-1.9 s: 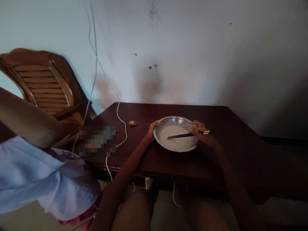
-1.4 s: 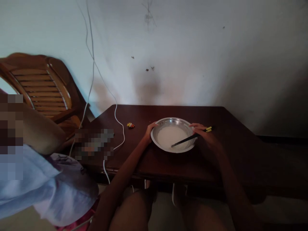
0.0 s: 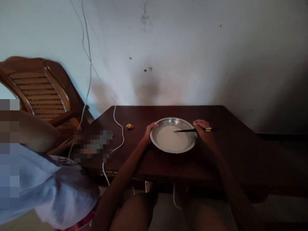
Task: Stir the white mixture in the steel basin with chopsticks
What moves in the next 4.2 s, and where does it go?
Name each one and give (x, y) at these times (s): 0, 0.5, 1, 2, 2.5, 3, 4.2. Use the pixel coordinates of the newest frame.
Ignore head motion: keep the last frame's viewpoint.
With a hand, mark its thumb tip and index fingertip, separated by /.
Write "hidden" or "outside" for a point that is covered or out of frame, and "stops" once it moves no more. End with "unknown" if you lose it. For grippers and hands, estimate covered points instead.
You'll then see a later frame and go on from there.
black chopsticks with gold bands: (194, 130) (192, 131) (197, 130) (198, 131) (200, 131) (200, 130) (191, 136)
right hand: (194, 123)/(193, 129) (192, 123)/(193, 130) (197, 122)/(196, 129) (195, 123)/(197, 127) (197, 124)/(199, 128) (200, 125)/(197, 123) (190, 129)/(192, 127)

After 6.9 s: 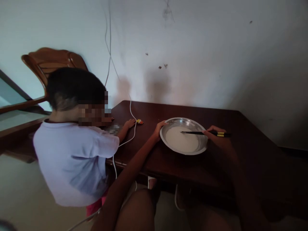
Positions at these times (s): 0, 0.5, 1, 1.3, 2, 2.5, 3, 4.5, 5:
black chopsticks with gold bands: (205, 133) (207, 134) (209, 135) (200, 136) (212, 140) (213, 138) (214, 140) (212, 134) (204, 134)

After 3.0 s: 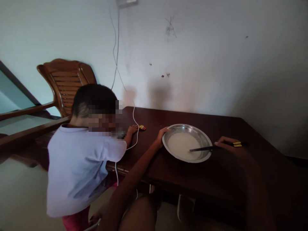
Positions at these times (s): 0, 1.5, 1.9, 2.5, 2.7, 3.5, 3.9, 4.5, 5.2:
black chopsticks with gold bands: (218, 147) (215, 141) (207, 140) (207, 145) (208, 140) (214, 139) (207, 142) (209, 145) (216, 144)
right hand: (212, 140)/(216, 145) (212, 135)/(218, 142) (201, 137)/(207, 141) (203, 140)/(208, 146) (204, 134)/(209, 141) (209, 133)/(213, 141) (206, 137)/(209, 142) (205, 138)/(209, 144) (213, 134)/(219, 143)

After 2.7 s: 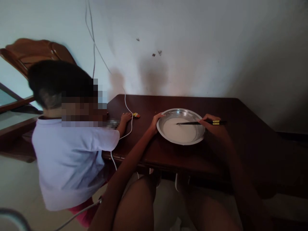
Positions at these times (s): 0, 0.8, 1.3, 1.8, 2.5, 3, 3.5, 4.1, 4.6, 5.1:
black chopsticks with gold bands: (201, 123) (207, 122) (200, 125) (202, 127) (209, 126) (210, 123) (207, 126) (195, 125) (196, 123) (197, 123)
right hand: (197, 118)/(203, 124) (203, 116)/(207, 124) (199, 120)/(202, 125) (198, 121)/(202, 127) (206, 117)/(212, 125) (209, 115)/(212, 124) (206, 116)/(207, 123) (198, 119)/(197, 123) stops

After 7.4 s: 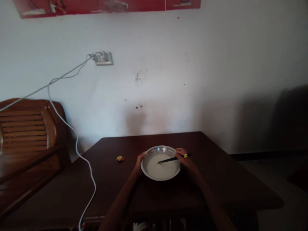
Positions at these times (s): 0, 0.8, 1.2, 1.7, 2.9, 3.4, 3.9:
black chopsticks with gold bands: (175, 158) (181, 162) (184, 157) (182, 158) (179, 156) stops
right hand: (174, 153)/(175, 156) (178, 152)/(180, 158) (182, 148)/(182, 153) (180, 148)/(180, 155) (179, 148)/(179, 153) (179, 148)/(181, 154) (176, 151)/(181, 157)

